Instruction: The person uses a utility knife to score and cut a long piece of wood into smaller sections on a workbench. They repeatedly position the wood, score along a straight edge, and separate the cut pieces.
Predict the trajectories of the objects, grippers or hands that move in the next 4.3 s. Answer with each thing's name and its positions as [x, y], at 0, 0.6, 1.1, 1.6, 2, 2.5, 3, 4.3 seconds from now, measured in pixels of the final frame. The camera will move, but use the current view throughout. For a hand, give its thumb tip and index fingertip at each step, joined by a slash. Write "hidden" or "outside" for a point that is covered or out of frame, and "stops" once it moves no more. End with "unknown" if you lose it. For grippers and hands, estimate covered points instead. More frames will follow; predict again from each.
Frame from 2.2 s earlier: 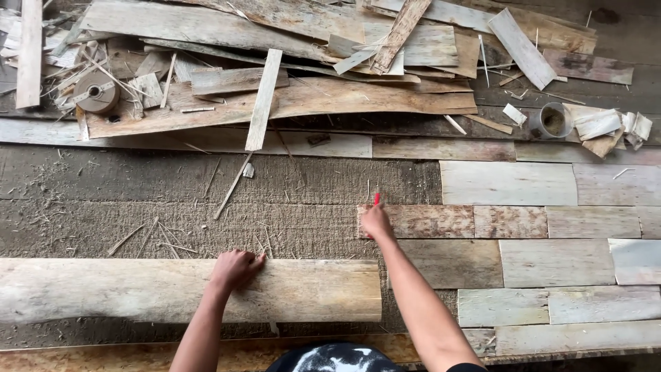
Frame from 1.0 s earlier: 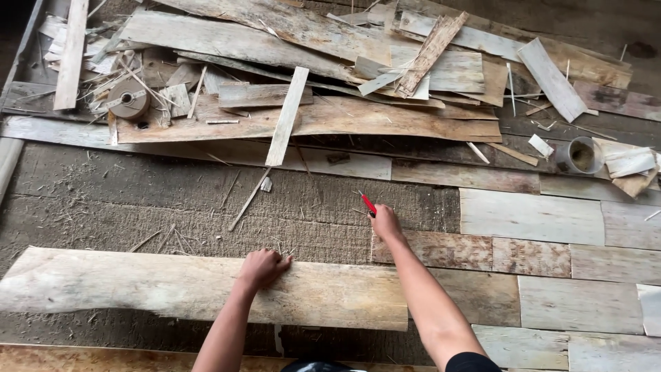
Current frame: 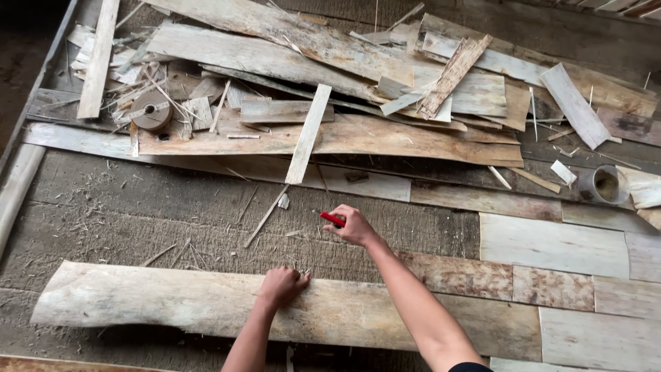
long wide wood veneer sheet: [236, 305] [247, 300] [245, 304] [244, 304] [243, 289] [272, 242] [305, 227] [319, 217]
red utility knife: [333, 218] [354, 179] [330, 192] [284, 207] [384, 217] [483, 261] [490, 248] [495, 237]
small gray wood chip: [356, 177] [340, 191] [326, 203] [270, 218] [234, 233] stops
left hand: [310, 275]/[294, 290] [313, 272]/[299, 288] [315, 274]/[299, 291] [316, 276]/[297, 291] [322, 264]/[307, 270] [362, 222]/[343, 228] [371, 264]/[377, 215] [371, 254]/[394, 211]
right hand: [323, 229]/[327, 221] [368, 189]/[358, 176] [327, 202]/[329, 198] [273, 219]/[276, 218] [366, 226]/[369, 225] [462, 261]/[469, 261] [473, 252]/[477, 252] [481, 244]/[482, 241]

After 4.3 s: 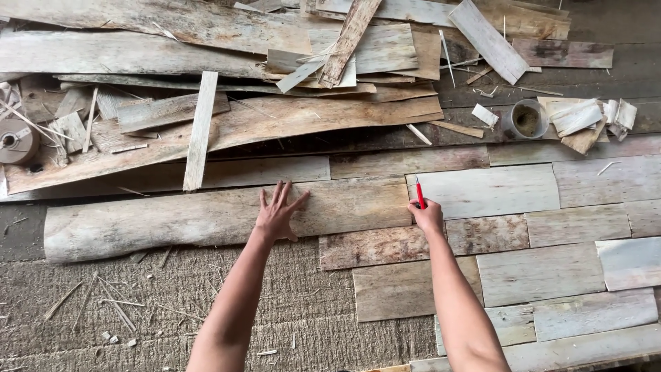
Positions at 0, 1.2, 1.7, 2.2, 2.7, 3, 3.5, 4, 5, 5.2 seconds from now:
left hand: [292, 243]/[308, 193] [296, 242]/[308, 193] [297, 241]/[301, 202] [293, 241]/[296, 205] [261, 237]/[246, 205] [246, 218]/[234, 203] [238, 248]/[233, 196] [237, 247]/[238, 192] [238, 238]/[236, 199] [225, 230]/[227, 204]

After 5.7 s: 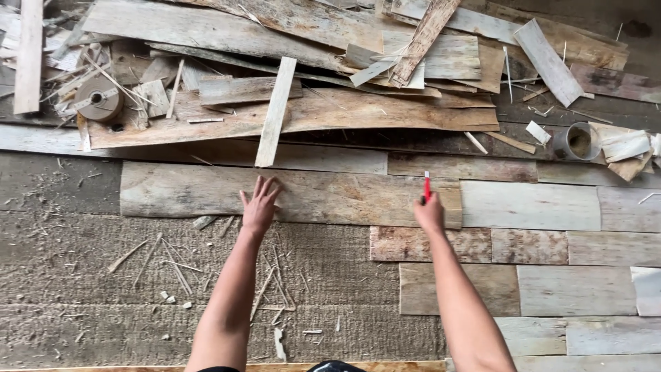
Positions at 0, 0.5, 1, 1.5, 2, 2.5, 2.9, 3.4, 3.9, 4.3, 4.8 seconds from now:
red utility knife: [427, 188] [303, 190] [284, 190] [282, 187] [281, 188] [278, 188] [279, 193] [282, 206] [283, 229] [282, 243] [315, 255]
left hand: [276, 210]/[284, 187] [268, 213]/[275, 187] [268, 212]/[274, 186] [268, 212]/[273, 186] [268, 212]/[273, 186] [268, 212]/[273, 186] [269, 212]/[273, 186] [266, 211]/[273, 186] [268, 211]/[272, 185] [269, 212]/[274, 185] [268, 155]/[267, 147]
right hand: [415, 202]/[422, 200] [294, 205]/[301, 202] [277, 203]/[285, 182] [276, 204]/[283, 181] [274, 203]/[282, 181] [272, 203]/[279, 181] [273, 209]/[280, 187] [275, 226]/[283, 202] [279, 253]/[287, 224] [277, 266]/[285, 238] [302, 264]/[307, 258]

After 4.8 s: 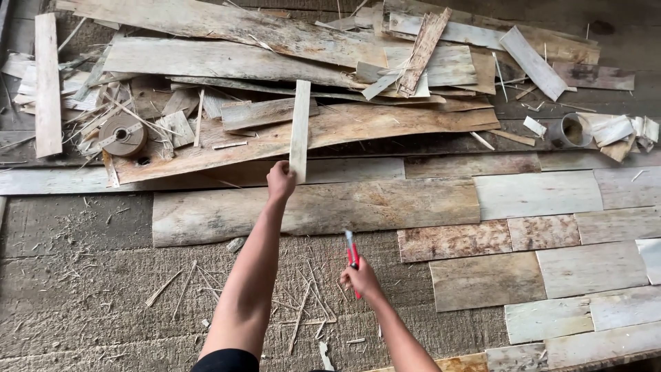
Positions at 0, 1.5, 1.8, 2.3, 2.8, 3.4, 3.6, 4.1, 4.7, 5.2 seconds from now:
long wide wood veneer sheet: [316, 209] [328, 243] [348, 310] [363, 343] [336, 331] [286, 303] [280, 310] [281, 303] [278, 308] [287, 288]
red utility knife: [353, 260] [396, 267] [422, 336] [437, 364] [409, 336] [342, 322] [340, 329] [342, 325] [341, 321] [342, 303]
narrow pale wood strip: [299, 131] [353, 203] [369, 284] [401, 327] outside [236, 323] [241, 319] [261, 313] [247, 324] [236, 326]
left hand: [293, 170]/[290, 163] [306, 249]/[295, 223] [309, 321]/[305, 301] [333, 351]/[331, 333] outside/[313, 369] [260, 332]/[253, 327] [262, 332]/[253, 323] [279, 331]/[268, 324] [266, 325]/[271, 330] [270, 333]/[256, 322]
right hand: [343, 270]/[345, 265] [381, 263]/[386, 269] [408, 336]/[412, 336] [421, 358]/[425, 363] [392, 334]/[398, 331] [323, 319]/[332, 318] [322, 325]/[331, 326] [324, 323]/[333, 322] [327, 318]/[332, 319] [324, 305]/[332, 305]

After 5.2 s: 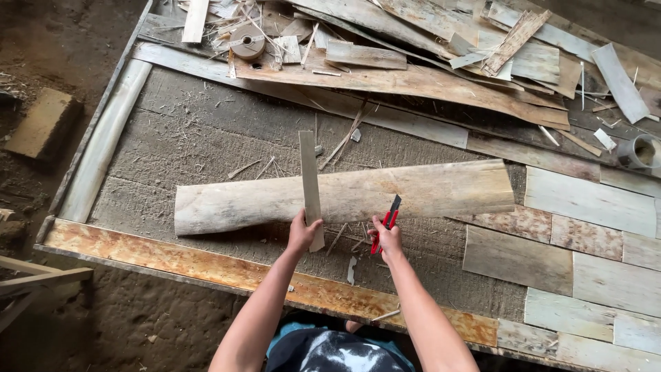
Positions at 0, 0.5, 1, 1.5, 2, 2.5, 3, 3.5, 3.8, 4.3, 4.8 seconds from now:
long wide wood veneer sheet: [344, 196] [331, 201] stops
red utility knife: [387, 222] [381, 213] [362, 204] [362, 203] [361, 202] [361, 203] [361, 202] [361, 202] [357, 200] [336, 180] [330, 185]
narrow pale wood strip: [311, 190] [316, 202] [317, 199] [319, 200] stops
left hand: [325, 221]/[314, 211] [320, 224]/[313, 223] [324, 216]/[322, 187] stops
right hand: [373, 218]/[377, 223] [373, 224]/[378, 219] [360, 217]/[364, 200] [359, 220]/[361, 200] [359, 219]/[362, 201] [357, 218]/[360, 200] [358, 219]/[361, 201] [357, 219]/[360, 203] [351, 215]/[362, 200] [327, 196]/[336, 196] [322, 198]/[334, 197]

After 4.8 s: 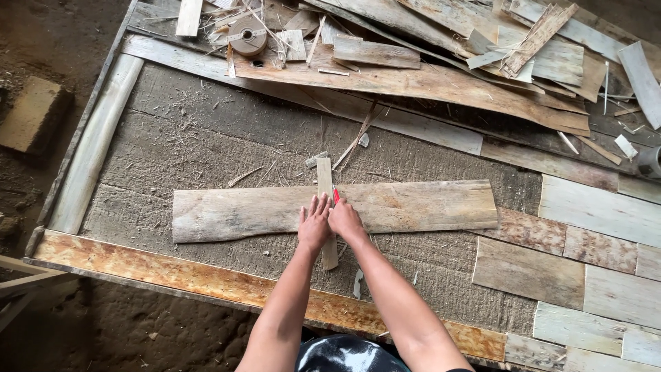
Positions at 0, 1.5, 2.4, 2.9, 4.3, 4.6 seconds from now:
red utility knife: [336, 196] [341, 203] [337, 203] [340, 239] [334, 205] [337, 227]
left hand: [335, 233]/[329, 200] [331, 236]/[329, 199] [330, 219]/[330, 197] [328, 223]/[329, 196] [326, 215]/[333, 199] [323, 215]/[332, 197]
right hand: [328, 211]/[340, 208] [335, 220]/[341, 218] [331, 220]/[337, 214] [335, 263]/[343, 251] [330, 223]/[331, 203] [336, 247]/[336, 226]

